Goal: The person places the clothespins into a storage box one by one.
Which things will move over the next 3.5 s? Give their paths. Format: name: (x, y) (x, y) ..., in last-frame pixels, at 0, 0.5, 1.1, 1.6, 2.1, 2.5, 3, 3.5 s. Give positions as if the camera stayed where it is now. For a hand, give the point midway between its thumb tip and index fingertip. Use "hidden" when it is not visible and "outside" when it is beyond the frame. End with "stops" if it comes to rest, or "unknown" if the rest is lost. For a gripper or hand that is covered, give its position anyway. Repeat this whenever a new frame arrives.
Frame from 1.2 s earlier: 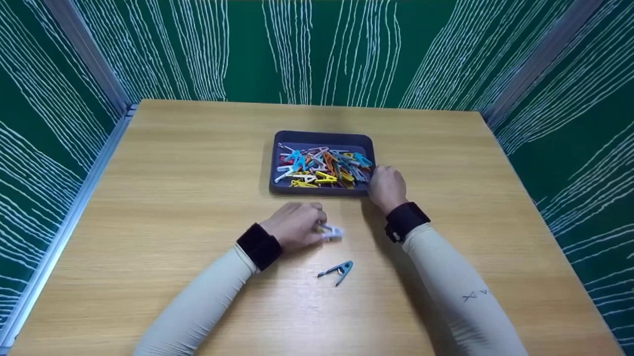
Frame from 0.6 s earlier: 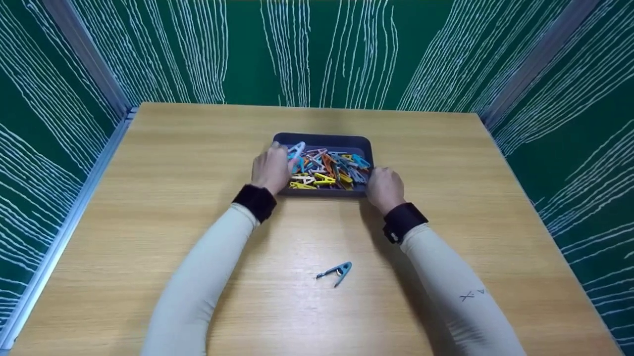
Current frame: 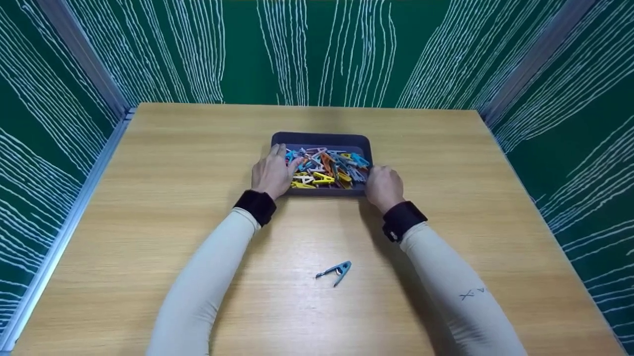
blue clothespin: (339, 270) (339, 270) (339, 270) (339, 270) (340, 269) (336, 224) (324, 163) (321, 147)
left hand: (305, 150) (309, 165) (339, 220) (350, 277) (342, 273) (339, 228) (328, 171) (326, 151)

